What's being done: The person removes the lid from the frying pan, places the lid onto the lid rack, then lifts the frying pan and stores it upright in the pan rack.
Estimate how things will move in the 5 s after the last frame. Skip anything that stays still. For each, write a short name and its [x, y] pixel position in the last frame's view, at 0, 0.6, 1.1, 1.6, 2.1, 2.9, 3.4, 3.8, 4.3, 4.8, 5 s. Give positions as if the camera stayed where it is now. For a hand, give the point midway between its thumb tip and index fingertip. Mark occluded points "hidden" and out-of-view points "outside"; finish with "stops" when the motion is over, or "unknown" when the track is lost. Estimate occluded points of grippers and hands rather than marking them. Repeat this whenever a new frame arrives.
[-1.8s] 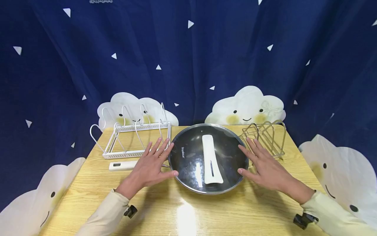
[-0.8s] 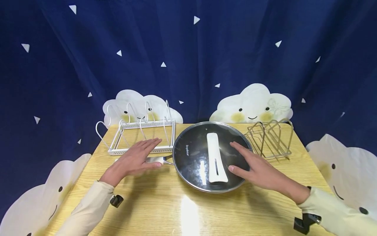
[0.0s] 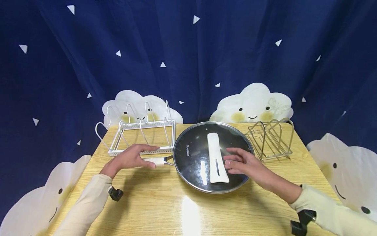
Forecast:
glass lid with white handle: [214, 155] [214, 155] [214, 154] [214, 154] [214, 154] [214, 154] [214, 153] [216, 151] [221, 145] [230, 138] [235, 135]
left hand: [159, 157] [156, 163] [156, 163] [157, 162] [156, 162] [157, 162] [157, 162] [157, 162] [161, 153] [170, 148] [175, 145]
right hand: [229, 155] [223, 159] [213, 164] [211, 163] [210, 164] [211, 163] [213, 162] [214, 160] [219, 156] [227, 152] [232, 151]

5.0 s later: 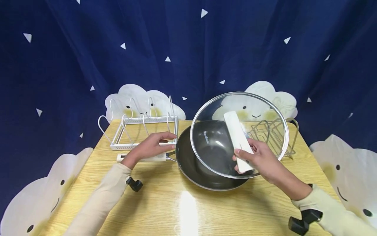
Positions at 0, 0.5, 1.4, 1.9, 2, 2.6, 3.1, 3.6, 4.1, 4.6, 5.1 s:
glass lid with white handle: [239, 134] [255, 123] [297, 98] [321, 95] [325, 95] [339, 95] [344, 99] [346, 104] [339, 106] [331, 107] [317, 110]
left hand: [178, 142] [193, 135] [216, 125] [226, 119] [229, 119] [249, 117] [260, 118] [266, 122] stops
right hand: [236, 149] [248, 143] [280, 124] [299, 124] [302, 124] [316, 124] [320, 126] [321, 129] [316, 130] [308, 133] [300, 134]

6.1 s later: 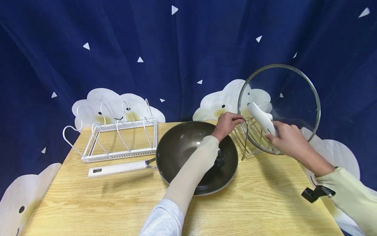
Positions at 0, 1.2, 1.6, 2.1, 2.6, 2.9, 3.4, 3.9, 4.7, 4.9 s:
glass lid with white handle: [279, 109] [277, 111] [277, 111] [275, 111] [272, 111] [270, 111] [264, 111] [259, 113] stops
right hand: [268, 132] [268, 132] [267, 132] [266, 130] [264, 131] [262, 133] [259, 136] [254, 138] stops

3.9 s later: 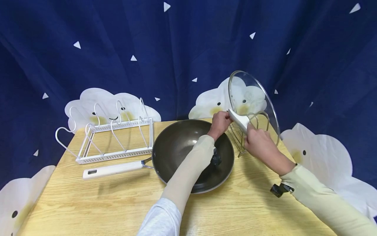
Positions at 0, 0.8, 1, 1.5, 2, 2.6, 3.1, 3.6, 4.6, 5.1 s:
left hand: [236, 118] [236, 119] [236, 119] [227, 119] [211, 118] [186, 132] [150, 148] [134, 157] [125, 165] [126, 166]
right hand: [249, 135] [248, 134] [247, 135] [247, 133] [231, 129] [220, 138] [219, 143] [223, 146] [232, 144] [233, 144]

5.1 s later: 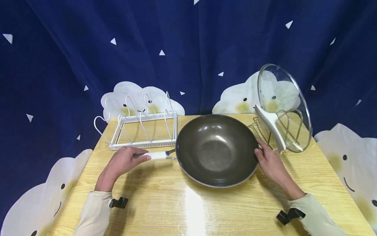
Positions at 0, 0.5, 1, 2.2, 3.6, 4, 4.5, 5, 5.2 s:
dark frying pan with white handle: [217, 151] [216, 148] [215, 147] [213, 142] [211, 139] [210, 138] [210, 137] stops
left hand: [152, 156] [151, 159] [152, 163] [154, 167] [161, 174] [165, 178] [168, 183] [173, 187] [175, 186]
right hand: [259, 142] [256, 137] [254, 132] [248, 124] [243, 118] [240, 116] [238, 114] [235, 112] [233, 111]

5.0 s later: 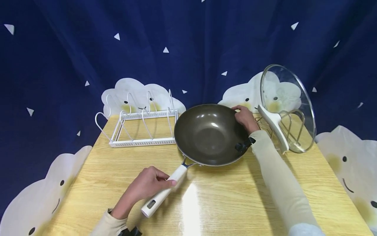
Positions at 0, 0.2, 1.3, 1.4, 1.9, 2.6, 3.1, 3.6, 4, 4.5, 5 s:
left hand: [175, 186] [178, 185] [195, 189] [197, 189] [204, 190] [213, 189] [214, 188] [215, 193] [217, 199] stops
right hand: [237, 111] [235, 111] [227, 105] [227, 105] [223, 103] [221, 102] [225, 95] [217, 115] [219, 141] [222, 168] [210, 168]

